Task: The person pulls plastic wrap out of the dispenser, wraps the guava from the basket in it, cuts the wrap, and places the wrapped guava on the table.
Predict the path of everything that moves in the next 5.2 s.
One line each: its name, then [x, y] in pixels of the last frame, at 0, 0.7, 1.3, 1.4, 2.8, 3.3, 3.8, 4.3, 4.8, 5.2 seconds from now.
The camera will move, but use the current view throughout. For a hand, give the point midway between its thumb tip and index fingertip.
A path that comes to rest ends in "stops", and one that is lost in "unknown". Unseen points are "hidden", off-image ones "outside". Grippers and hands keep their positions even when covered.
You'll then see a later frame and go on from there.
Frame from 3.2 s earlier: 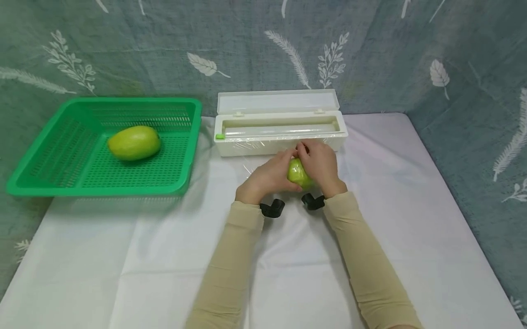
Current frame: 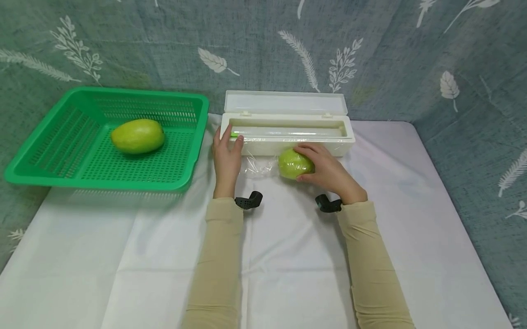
clear plastic wrap sheet: [278, 161] [278, 161] [276, 161] [276, 161] [276, 161] [277, 160] [283, 161] [289, 161] [294, 161] [295, 162]
small green slide cutter: [235, 134] [237, 134] [239, 134] [242, 135] [253, 135] [265, 135] [277, 135] [282, 135] [289, 135] [292, 135]
left hand: [227, 129] [228, 131] [230, 133] [231, 134] [238, 138] [250, 139] [264, 140] [271, 141] [278, 142] [283, 143]

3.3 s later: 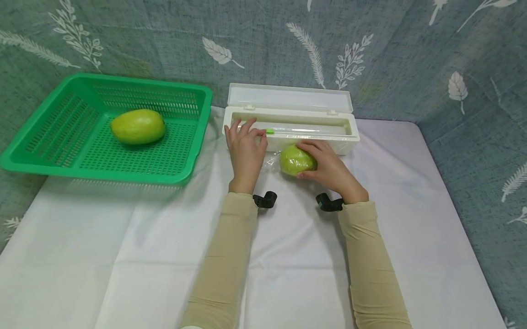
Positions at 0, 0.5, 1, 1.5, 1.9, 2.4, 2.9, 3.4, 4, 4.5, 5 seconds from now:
clear plastic wrap sheet: [281, 157] [287, 158] [292, 158] [298, 158] stops
small green slide cutter: [269, 131] [281, 131] [287, 131] [293, 132] [296, 132] [299, 133] [302, 132] [305, 133] [309, 133] [311, 132] [320, 133]
left hand: [254, 135] [268, 135] [276, 137] [282, 138] [287, 140] [290, 141] [285, 138] [286, 140] [286, 140] [294, 159] [296, 158]

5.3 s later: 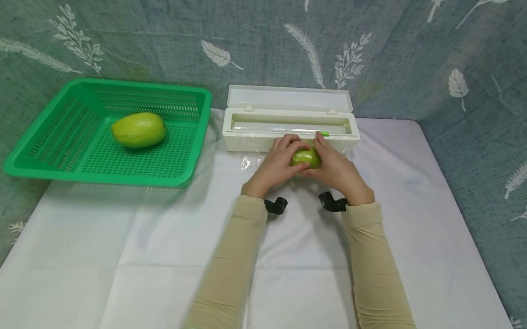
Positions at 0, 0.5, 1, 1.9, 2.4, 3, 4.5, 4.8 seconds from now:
small green slide cutter: [324, 133] [355, 134] stops
right hand: [296, 155] [325, 145] [341, 148] [320, 148] [318, 146] [309, 144] [303, 151] [298, 155]

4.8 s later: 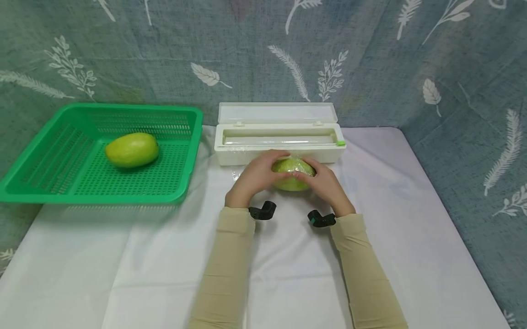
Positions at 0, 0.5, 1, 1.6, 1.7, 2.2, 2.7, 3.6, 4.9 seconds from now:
green guava with a stem: [293, 174] [293, 174] [289, 179] [284, 179] [283, 179] [277, 177] [282, 177] [284, 174] [279, 174]
clear plastic wrap sheet: [289, 168] [273, 167] [270, 170] [277, 169] [278, 169] [274, 175] [282, 176] [284, 173] [276, 172]
left hand: [279, 163] [227, 165] [236, 161] [252, 156] [254, 154] [267, 155] [278, 162] [276, 165] [251, 162]
right hand: [287, 164] [289, 167] [286, 171] [278, 173] [276, 171] [266, 171] [274, 164] [275, 162] [270, 168]

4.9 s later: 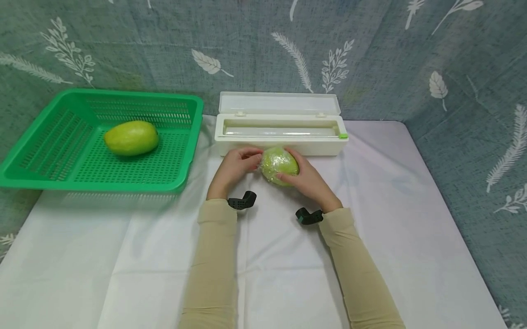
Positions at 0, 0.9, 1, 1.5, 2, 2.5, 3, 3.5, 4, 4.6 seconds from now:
clear plastic wrap sheet: [277, 164] [281, 164] [281, 165] [283, 168] [278, 167] [279, 166] [279, 160] [279, 159] [281, 159] [289, 163]
left hand: [252, 154] [263, 160] [268, 161] [275, 165] [268, 158] [269, 159] [264, 153] [264, 151] [267, 151] [281, 156]
right hand: [271, 160] [273, 166] [274, 167] [280, 165] [289, 172] [293, 167] [289, 152] [290, 150] [289, 147] [292, 141]

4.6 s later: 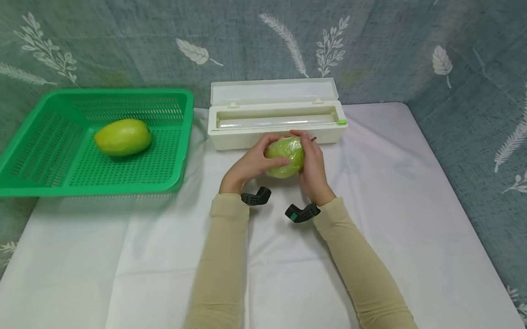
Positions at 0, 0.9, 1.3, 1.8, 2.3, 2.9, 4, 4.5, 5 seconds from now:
green guava with a stem: [285, 156] [285, 157] [286, 153] [285, 152] [286, 152] [314, 137] [359, 138] [357, 149] [358, 146]
clear plastic wrap sheet: [285, 155] [285, 156] [286, 153] [285, 152] [286, 152] [313, 137] [357, 139] [355, 150] [356, 147]
left hand: [277, 149] [283, 148] [276, 140] [270, 134] [273, 138] [289, 140] [258, 139] [256, 138] [256, 135]
right hand: [287, 132] [284, 137] [282, 140] [278, 139] [280, 136] [308, 124] [356, 126] [354, 130] [357, 130]

